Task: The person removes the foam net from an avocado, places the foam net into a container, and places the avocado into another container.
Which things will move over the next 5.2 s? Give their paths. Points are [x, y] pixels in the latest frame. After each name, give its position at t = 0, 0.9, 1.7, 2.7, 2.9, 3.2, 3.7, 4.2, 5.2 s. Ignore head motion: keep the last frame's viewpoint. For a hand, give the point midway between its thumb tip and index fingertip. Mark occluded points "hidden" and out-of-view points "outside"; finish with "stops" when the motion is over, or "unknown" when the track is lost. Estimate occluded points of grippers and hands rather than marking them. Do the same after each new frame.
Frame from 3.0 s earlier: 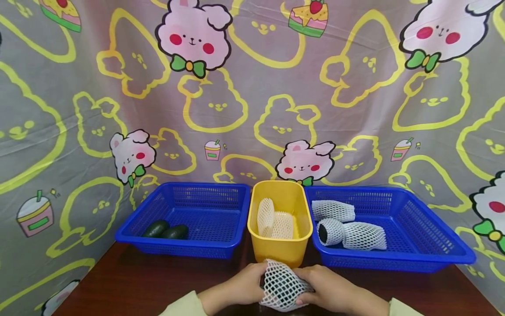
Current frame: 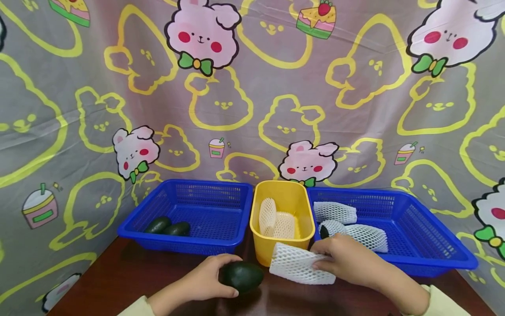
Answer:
dark green avocado: [241, 276] [235, 271] [236, 271] [236, 273] [236, 272] [235, 271] [229, 259] [213, 235] [190, 206]
white foam net: [301, 265] [291, 202] [292, 206] [288, 209] [288, 209] [288, 208] [300, 217] stops
left hand: [241, 278] [233, 273] [233, 273] [232, 275] [233, 274] [231, 272] [225, 261] [210, 238] [189, 206]
right hand: [310, 266] [298, 203] [293, 209] [288, 214] [286, 215] [286, 213] [280, 212] [265, 213] [231, 259]

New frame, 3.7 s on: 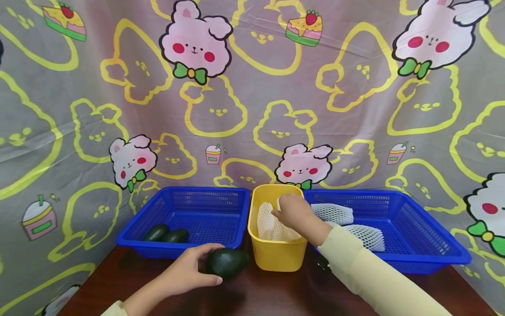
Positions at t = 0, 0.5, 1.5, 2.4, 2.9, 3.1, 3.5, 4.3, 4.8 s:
dark green avocado: [227, 262] [211, 241] [189, 212] [181, 212] [185, 213] [186, 213] [185, 215] [187, 220] [186, 220]
left hand: [223, 265] [208, 242] [187, 212] [178, 214] [183, 215] [183, 216] [182, 218] stops
right hand: [277, 215] [262, 216] [228, 262] [230, 250] stops

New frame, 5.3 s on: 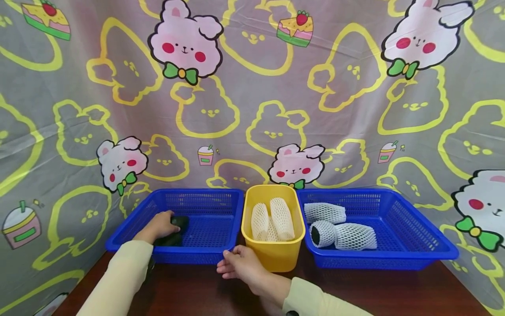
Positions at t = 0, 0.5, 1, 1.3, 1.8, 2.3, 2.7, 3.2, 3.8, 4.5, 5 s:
left hand: [175, 222] [177, 216] [185, 214] [195, 214] [227, 223] [262, 239] [286, 257] [308, 269] [321, 265] [319, 259] [319, 259]
right hand: [223, 256] [227, 261] [239, 261] [252, 256] [279, 237] [303, 223] [321, 214] [336, 212] [350, 217] [349, 231] [350, 236]

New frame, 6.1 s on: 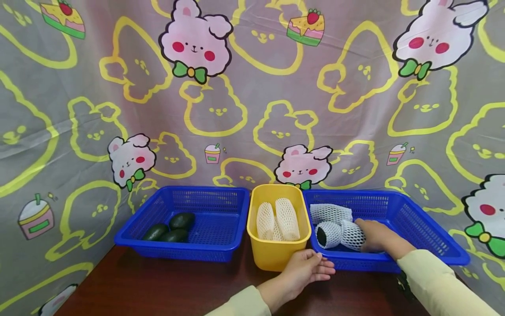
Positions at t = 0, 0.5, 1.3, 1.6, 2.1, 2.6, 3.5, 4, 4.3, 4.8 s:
dark green avocado: [356, 235] [361, 234] [364, 222] [360, 222] [345, 227] [337, 244] [299, 279] [284, 285] [280, 288] [278, 289]
white foam net: [354, 235] [359, 234] [363, 220] [357, 220] [343, 226] [336, 241] [298, 279] [281, 284] [277, 287] [276, 289]
left hand: [325, 259] [325, 260] [325, 261] [321, 266] [307, 268] [289, 271] [261, 273] [254, 277] [252, 279] [252, 283]
right hand: [360, 241] [366, 239] [362, 227] [356, 226] [342, 232] [330, 247] [298, 280] [286, 290] [282, 294] [280, 295]

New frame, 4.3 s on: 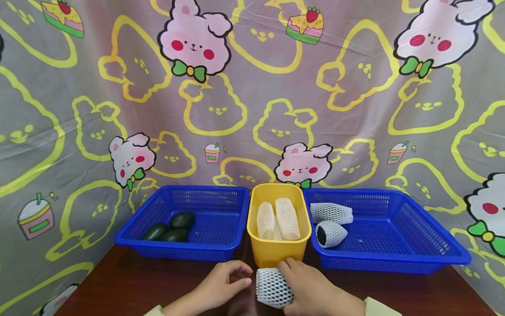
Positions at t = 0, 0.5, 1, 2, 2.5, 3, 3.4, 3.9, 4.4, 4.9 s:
dark green avocado: [279, 288] [277, 289] [277, 289] [280, 288] [282, 290] [282, 289] [281, 289] [276, 288] [265, 286] [261, 288]
white foam net: [275, 287] [274, 289] [275, 289] [280, 288] [284, 289] [285, 288] [285, 287] [283, 287] [285, 287] [288, 288]
left hand: [252, 278] [251, 282] [256, 283] [261, 285] [265, 289] [269, 290] [268, 292] [268, 288] [261, 288] [257, 289]
right hand: [282, 293] [280, 295] [277, 294] [284, 288] [291, 291] [291, 291] [291, 292] [294, 291] [298, 286] [301, 286]

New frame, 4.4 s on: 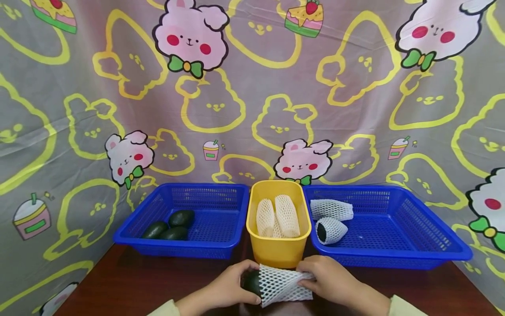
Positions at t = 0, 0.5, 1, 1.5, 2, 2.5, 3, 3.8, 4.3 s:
dark green avocado: [264, 284] [260, 286] [260, 287] [259, 286] [249, 282] [241, 279] stops
white foam net: [284, 284] [288, 285] [287, 287] [286, 286] [292, 282] [300, 270] [291, 231] [275, 217] [272, 228]
left hand: [260, 286] [256, 287] [256, 288] [255, 287] [247, 284] [239, 282] stops
right hand: [298, 284] [301, 283] [290, 284] [290, 283] [299, 279] [306, 266] [301, 230] [286, 217] [280, 227]

